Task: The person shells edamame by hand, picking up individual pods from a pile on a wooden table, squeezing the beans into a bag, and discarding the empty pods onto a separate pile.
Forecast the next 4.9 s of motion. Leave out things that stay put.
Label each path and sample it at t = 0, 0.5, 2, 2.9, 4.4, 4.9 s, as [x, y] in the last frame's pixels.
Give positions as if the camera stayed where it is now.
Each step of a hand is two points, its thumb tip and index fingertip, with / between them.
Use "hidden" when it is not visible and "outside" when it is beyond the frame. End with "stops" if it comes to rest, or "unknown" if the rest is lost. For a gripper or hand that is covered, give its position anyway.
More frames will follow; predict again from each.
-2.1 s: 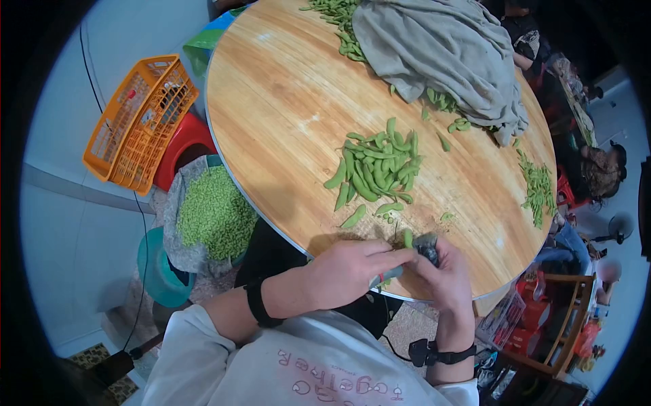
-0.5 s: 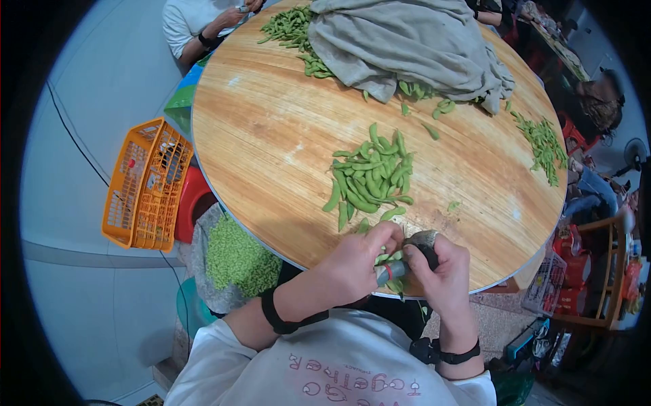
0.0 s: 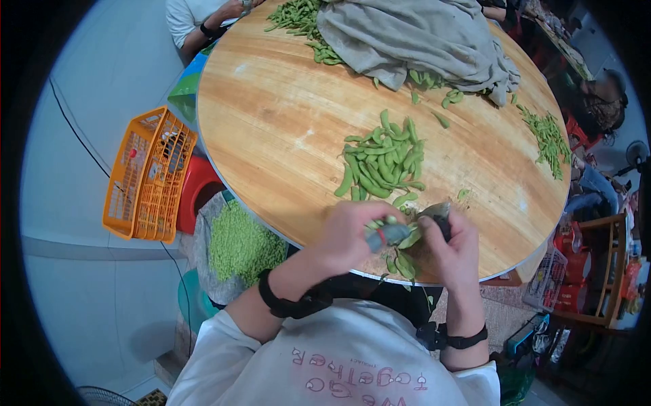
green edamame pod: [372, 217] [372, 220] [397, 230] hidden hidden hidden
green edamame pod: [405, 199] [405, 199] [405, 199] [405, 199] [406, 246] [409, 244]
handful of shelled green beans: [376, 224] [221, 233] hidden hidden hidden hidden
left hand: [382, 238]/[398, 220] [224, 239]/[220, 229] [415, 246]/[413, 230] [397, 252]/[404, 240] [392, 274]/[406, 260] [403, 247]/[407, 221]
right hand: [423, 220]/[423, 224] [384, 227]/[387, 217] [419, 244]/[419, 250] [414, 252]/[421, 250] [423, 254]/[434, 253] [423, 259]/[426, 246]

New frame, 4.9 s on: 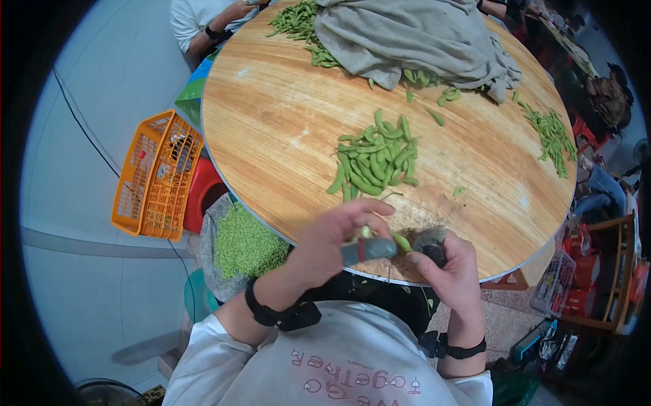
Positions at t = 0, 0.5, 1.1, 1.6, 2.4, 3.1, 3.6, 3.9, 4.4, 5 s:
green edamame pod: [401, 242] [402, 226] [400, 221] [405, 239] hidden hidden hidden hidden hidden hidden
green edamame pod: [409, 181] [409, 181] [409, 181] [409, 181] [409, 181] [409, 181] [410, 223] [406, 227] [399, 233] [400, 225]
handful of shelled green beans: [364, 233] [374, 229] [384, 225] [380, 234] [372, 250] [335, 217] hidden hidden hidden [377, 232]
left hand: [386, 242]/[392, 217] [400, 222]/[396, 223] [408, 238]/[405, 228] [389, 245]/[408, 234] [399, 268]/[407, 232] [350, 230]/[351, 197] [388, 236]/[405, 213] [389, 244]/[401, 228] [392, 225]/[390, 222] [403, 251]/[404, 233]
right hand: [411, 257]/[415, 243] [422, 236]/[414, 252] [411, 239]/[411, 247] [419, 244]/[406, 254] [409, 245]/[413, 232] [384, 295]/[384, 276] [415, 222]/[426, 222] [409, 232]/[413, 235] [412, 241]/[404, 258] [409, 243]/[403, 249]

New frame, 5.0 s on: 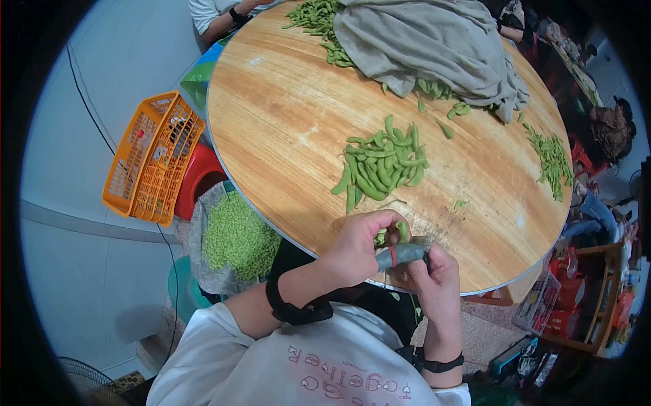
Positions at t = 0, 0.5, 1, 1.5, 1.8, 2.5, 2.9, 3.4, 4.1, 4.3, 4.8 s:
green edamame pod: [402, 232] [413, 249] [413, 254] hidden hidden hidden hidden hidden hidden hidden hidden
green edamame pod: hidden hidden [408, 186] [408, 186] [408, 186] [414, 202] [394, 222] hidden hidden hidden hidden
handful of shelled green beans: [380, 238] hidden hidden hidden [381, 241] [373, 249] [370, 252] [287, 232] [209, 209] [227, 226] hidden
left hand: [404, 258]/[407, 240] [396, 248]/[411, 242] [397, 263]/[407, 234] [403, 272]/[421, 246] [409, 252]/[422, 228] [384, 244]/[394, 232] [384, 280]/[388, 258] [345, 276]/[360, 264] [196, 197]/[207, 193] [226, 224]/[219, 216] [374, 264]/[390, 250]
right hand: [412, 251]/[405, 256] [426, 260]/[414, 250] [432, 236]/[426, 225] [417, 241]/[412, 225] [426, 231]/[423, 218] [425, 215]/[432, 198] [398, 247]/[401, 242] [347, 196]/[348, 183] [394, 236]/[411, 242] [394, 232]/[410, 236] [399, 262]/[402, 261]

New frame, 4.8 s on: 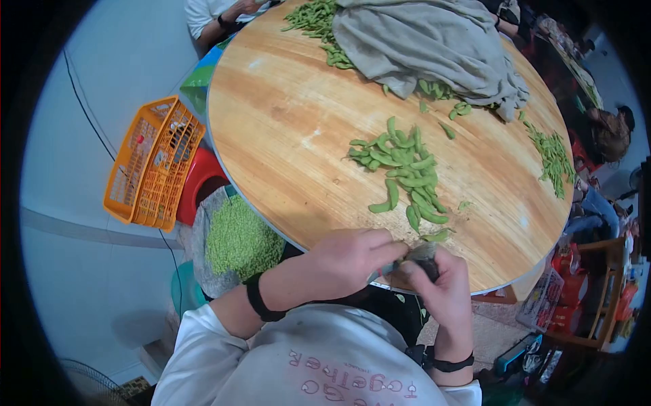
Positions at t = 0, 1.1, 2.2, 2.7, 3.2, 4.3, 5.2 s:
green edamame pod: [431, 215] [431, 215] [431, 215] [432, 217] [421, 248] [416, 239] hidden
left hand: [380, 267]/[396, 252] [433, 259]/[430, 253] [369, 241]/[384, 237] [350, 179]/[373, 200] [422, 248]/[431, 222] [418, 246]/[417, 227] [395, 220]/[408, 209]
right hand: [405, 264]/[408, 263] [426, 257]/[420, 265] [423, 261]/[431, 256] [443, 239]/[453, 230] [429, 252]/[426, 250] [432, 248]/[430, 261] [392, 239]/[400, 237]

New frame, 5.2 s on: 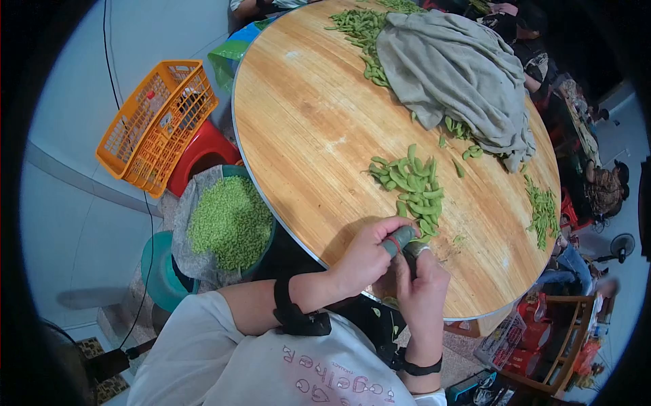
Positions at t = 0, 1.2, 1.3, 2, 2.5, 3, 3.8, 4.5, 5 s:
green edamame pod: hidden [417, 241] [421, 238] [417, 264] [417, 257] [416, 260] hidden hidden hidden
handful of shelled green beans: hidden hidden hidden [396, 244] [398, 259] [401, 266] [403, 273] [380, 245] hidden
left hand: [406, 241]/[419, 233] [393, 233]/[406, 222] [400, 239]/[412, 227] [415, 256]/[420, 245] [417, 277]/[421, 265] [408, 280]/[425, 242] [416, 283]/[433, 270] [399, 258]/[410, 248] [414, 266]/[436, 251]
right hand: [399, 257]/[407, 257] [426, 256]/[435, 241] [428, 253]/[438, 249] [428, 270]/[417, 278] [418, 273]/[413, 277] [437, 257]/[435, 251] [437, 259]/[437, 254] [420, 254]/[431, 253] [433, 258]/[430, 256]

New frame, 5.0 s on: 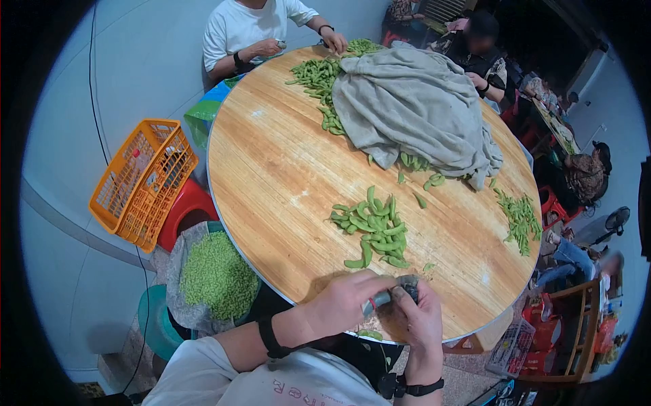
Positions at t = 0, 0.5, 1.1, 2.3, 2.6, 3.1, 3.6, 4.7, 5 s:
handful of shelled green beans: hidden hidden [365, 292] [353, 287] [351, 284] [359, 291] [271, 261] hidden hidden
left hand: [378, 299]/[395, 283] [379, 283]/[380, 281] [386, 306]/[385, 300] [373, 297]/[374, 291] [374, 292]/[374, 287] [376, 306]/[377, 297] [283, 255]/[291, 243] [388, 299]/[400, 286] [395, 284]/[398, 280]
right hand: [396, 289]/[393, 288] [390, 296]/[380, 306] [386, 303]/[378, 301] [400, 296]/[388, 299] [391, 301]/[378, 309] [377, 303]/[371, 305] [343, 338]/[346, 339] [406, 295]/[399, 293] [407, 297]/[393, 304]

